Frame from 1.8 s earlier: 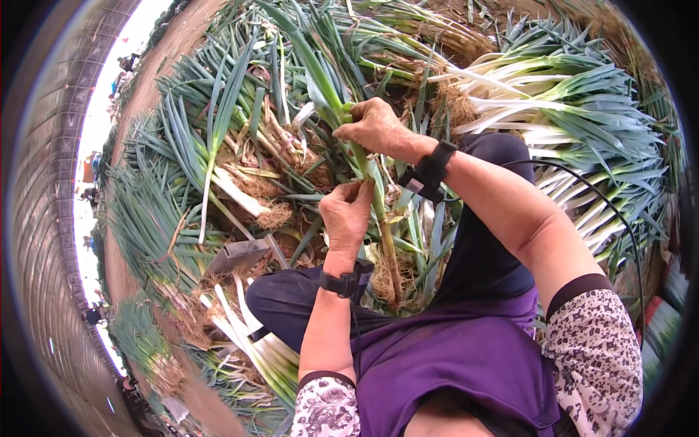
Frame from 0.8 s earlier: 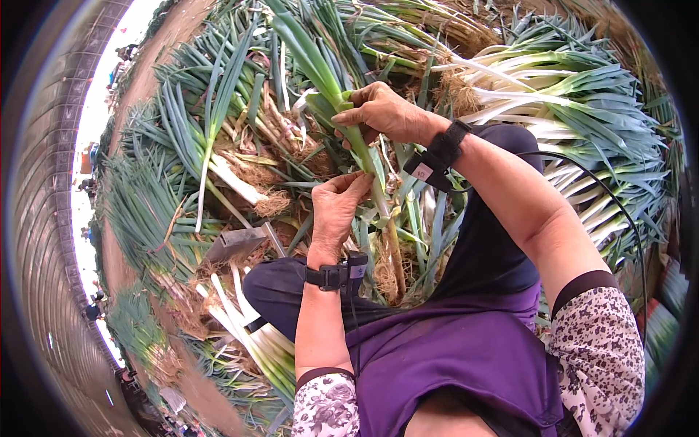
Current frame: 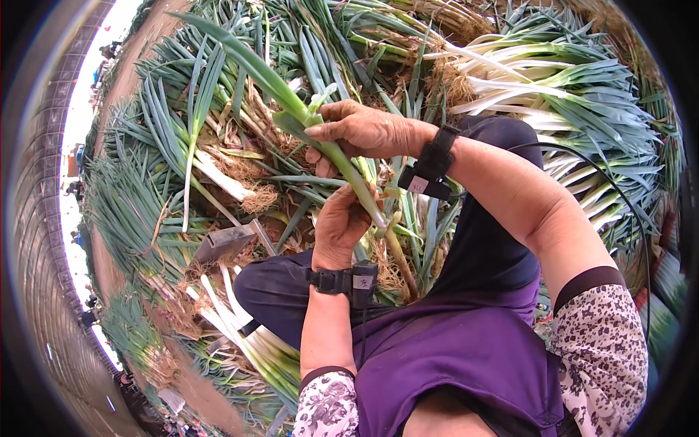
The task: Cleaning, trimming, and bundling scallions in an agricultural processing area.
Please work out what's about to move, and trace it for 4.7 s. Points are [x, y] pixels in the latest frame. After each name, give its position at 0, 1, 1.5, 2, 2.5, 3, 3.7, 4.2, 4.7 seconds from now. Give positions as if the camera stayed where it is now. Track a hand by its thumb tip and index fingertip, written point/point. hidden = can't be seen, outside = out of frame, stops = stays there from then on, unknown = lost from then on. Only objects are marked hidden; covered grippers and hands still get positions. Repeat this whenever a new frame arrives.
long scallion: [325, 142] [327, 134] [324, 142] [337, 128] [349, 105] [361, 101] [396, 87] [437, 59] [446, 69]
left hand: [348, 183]/[363, 179] [356, 185]/[347, 189] [330, 171]/[327, 174] [329, 180]/[338, 187] [382, 247]/[372, 243] [368, 171]/[374, 180] [401, 207]/[392, 209] [373, 205]/[371, 182] [362, 244]/[360, 245]
right hand: [308, 129]/[304, 136] [309, 125]/[321, 120] [305, 134]/[323, 118] [318, 109]/[338, 97] [325, 68]/[340, 63] [337, 52]/[338, 65] [376, 28]/[380, 42] outside outside

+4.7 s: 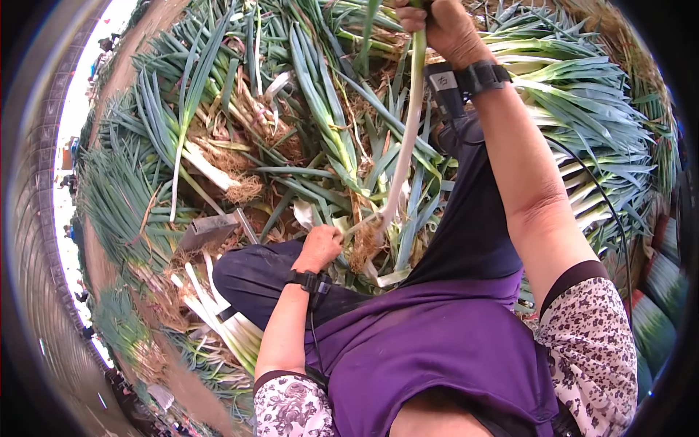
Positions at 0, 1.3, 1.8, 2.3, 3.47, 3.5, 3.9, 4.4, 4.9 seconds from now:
long scallion: [418, 60] [421, 65] [122, 225] hidden hidden hidden hidden hidden hidden
long scallion: [333, 137] [333, 137] [333, 137] [333, 137] [333, 137] [333, 137] [353, 145] [334, 143] [307, 135]
left hand: [340, 234]/[338, 236] [335, 261]/[295, 237] [233, 282]/[230, 281] [180, 322]/[180, 322] [383, 230]/[370, 219] [386, 230]/[374, 221] [355, 185]/[355, 192] [305, 140]/[312, 134] [282, 132]/[287, 129]
right hand: outside [433, 25]/[432, 15] [129, 124]/[122, 110] [456, 115]/[456, 115] [395, 38]/[404, 47] [361, 45]/[371, 52] [363, 184]/[374, 181] [320, 142]/[339, 139] [346, 191]/[343, 185]

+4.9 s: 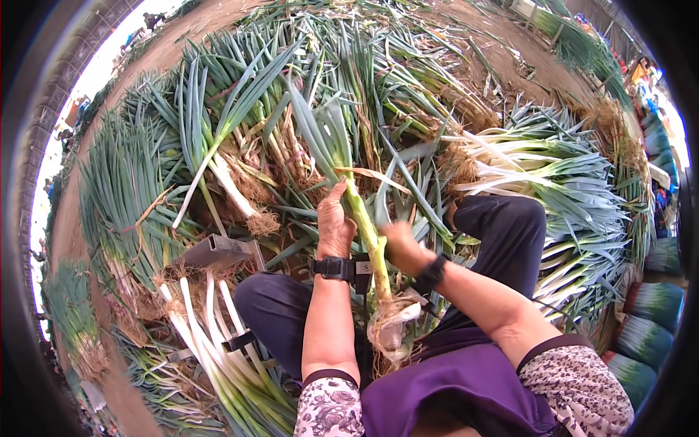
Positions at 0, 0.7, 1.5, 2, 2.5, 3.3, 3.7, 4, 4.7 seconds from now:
long scallion: [349, 191] [337, 187] [422, 130] [425, 155] [411, 152] [397, 160] [455, 120] [462, 137] [475, 145]
left hand: [343, 181]/[346, 180] [327, 180]/[327, 180] [378, 244]/[384, 256] [392, 184]/[398, 187] [377, 194]/[382, 201] [367, 207]/[370, 207] [350, 264]/[341, 272] [401, 192]/[387, 187] [395, 242]/[380, 224]
right hand: [378, 250]/[376, 244] [425, 200]/[434, 197] [401, 111]/[394, 113] [392, 138]/[388, 136] [387, 146]/[383, 139] [375, 150]/[370, 155] [415, 95]/[407, 100] [423, 104]/[409, 111] [451, 93]/[442, 99]

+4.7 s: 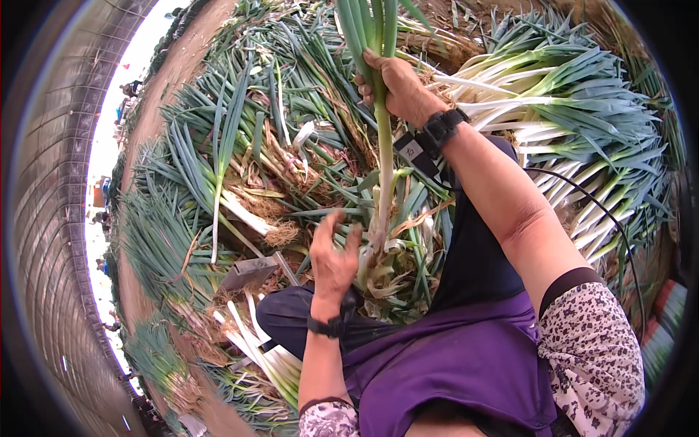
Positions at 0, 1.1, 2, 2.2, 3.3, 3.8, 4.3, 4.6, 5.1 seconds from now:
long scallion: [381, 109] [371, 131] [425, 119] [424, 113] [443, 93] [397, 110] [154, 393] hidden hidden
long scallion: [347, 115] [347, 115] [347, 115] [347, 115] [347, 115] [347, 115] [347, 115] [347, 115] [328, 103]
left hand: [360, 231]/[344, 217] [367, 247]/[376, 249] [359, 323]/[370, 337] [356, 293]/[351, 271] [373, 335]/[365, 328] [387, 243]/[379, 244] [218, 409]/[227, 404] [241, 279]/[237, 271] [338, 245]/[337, 236]
right hand: [364, 51]/[359, 62] [336, 71]/[348, 87] [425, 41]/[429, 55] [414, 38]/[418, 54] [452, 66]/[450, 63] [390, 39]/[382, 39] [304, 222]/[306, 215] [355, 195]/[363, 199] [369, 156]/[378, 146]

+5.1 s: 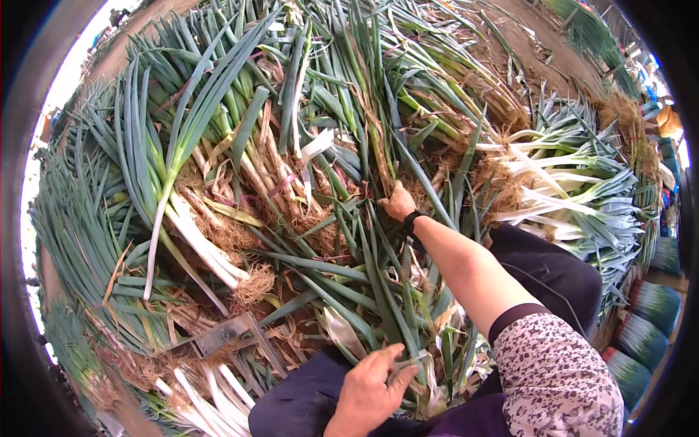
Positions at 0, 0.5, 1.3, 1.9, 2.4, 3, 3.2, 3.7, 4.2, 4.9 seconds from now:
long scallion: [371, 115] [373, 145] [393, 308] [390, 298] [409, 311] [440, 328] [481, 302] [505, 232] [522, 249] [502, 236]
left hand: [415, 369]/[402, 348] [407, 356]/[389, 338] [372, 248]/[384, 253] [370, 281]/[386, 273] [383, 291]/[393, 286] [403, 309]/[408, 302] [432, 306]/[433, 308] [395, 332]/[388, 332] [505, 245]/[496, 224] [438, 326]/[414, 315]
right hand: [387, 198]/[399, 188] [400, 244]/[399, 248] [418, 396]/[435, 381] [398, 241]/[405, 232] [402, 282]/[411, 268] [459, 285]/[468, 284] [464, 232]/[446, 246] [543, 181]/[515, 164] [524, 220]/[496, 202] [498, 205]/[486, 186]

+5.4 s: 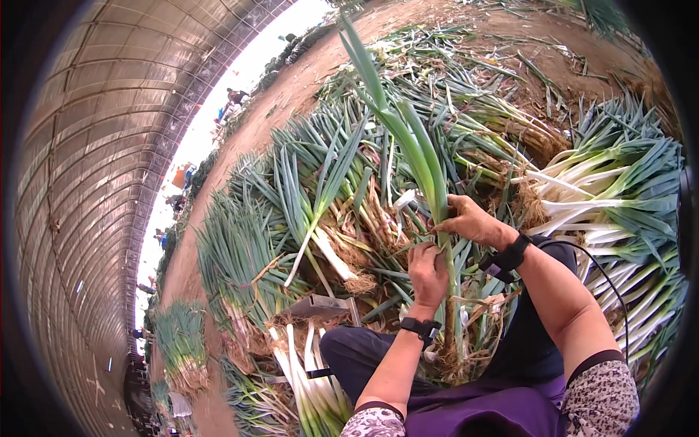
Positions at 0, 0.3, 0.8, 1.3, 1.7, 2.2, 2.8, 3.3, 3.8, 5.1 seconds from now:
long scallion: [441, 224] [441, 217] [438, 231] [431, 228] [433, 227] [438, 229] [457, 213] [462, 217] [457, 224] [455, 219]
left hand: [442, 254]/[441, 249] [448, 304]/[450, 299] [438, 265]/[431, 248] [436, 254]/[428, 251] [436, 267]/[434, 266] [448, 278]/[432, 268] [451, 306]/[442, 299] [458, 259]/[458, 249] [432, 309]/[429, 317] [433, 334]/[431, 331]
right hand: [436, 225]/[430, 213] [434, 207]/[441, 199] [422, 214]/[428, 206] [421, 216]/[427, 207] [422, 209]/[425, 201] [425, 203]/[429, 196] [442, 165]/[442, 172] [448, 164]/[440, 181] [445, 164]/[441, 178] [444, 175]/[447, 165]

